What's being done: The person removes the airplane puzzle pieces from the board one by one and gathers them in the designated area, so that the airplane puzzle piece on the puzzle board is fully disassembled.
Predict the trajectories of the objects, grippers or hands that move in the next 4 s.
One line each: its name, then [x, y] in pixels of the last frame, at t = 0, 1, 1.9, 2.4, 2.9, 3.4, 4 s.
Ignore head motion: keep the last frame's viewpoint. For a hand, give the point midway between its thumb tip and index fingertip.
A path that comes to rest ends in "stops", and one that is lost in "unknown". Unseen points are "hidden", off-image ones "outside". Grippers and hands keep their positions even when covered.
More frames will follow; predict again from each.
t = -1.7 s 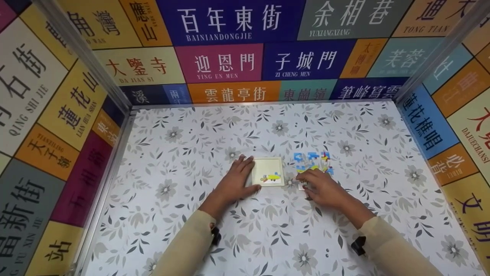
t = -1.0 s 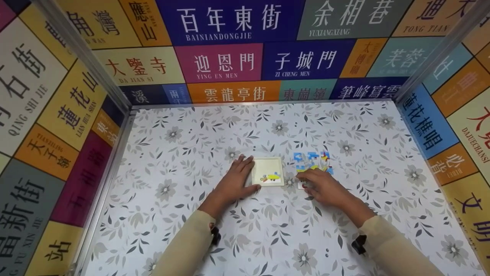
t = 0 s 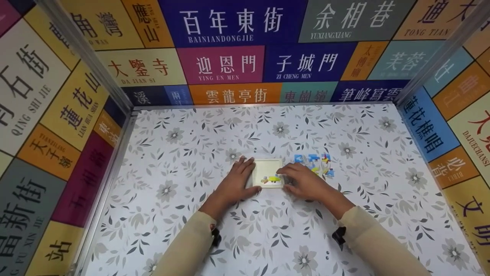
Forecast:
right hand: [285, 176] [269, 173] [270, 177] [270, 178] stops

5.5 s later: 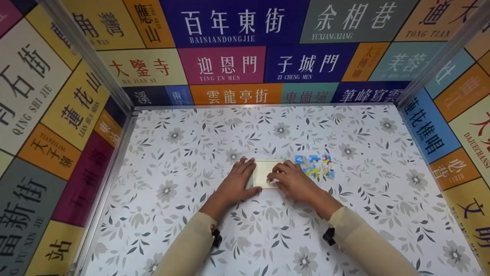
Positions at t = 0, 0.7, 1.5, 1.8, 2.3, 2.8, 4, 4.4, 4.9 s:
yellow airplane wing puzzle piece: [274, 181] [295, 182] [312, 185] [315, 186] stops
right hand: [276, 177] [296, 178] [314, 179] [319, 180] [320, 180] [320, 180] [283, 174] [278, 177] [277, 178]

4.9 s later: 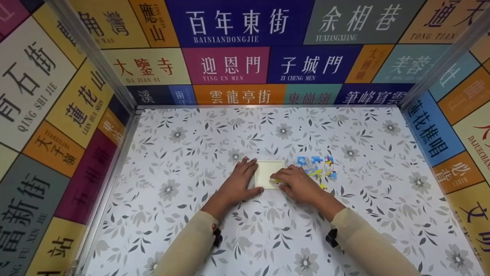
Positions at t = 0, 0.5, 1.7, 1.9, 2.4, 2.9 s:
yellow, white and blue puzzle piece: [276, 181] [278, 181] [290, 182] [297, 183] [316, 184] [329, 185]
right hand: [279, 178] [279, 178] [291, 178] [296, 178] [315, 179] [331, 182]

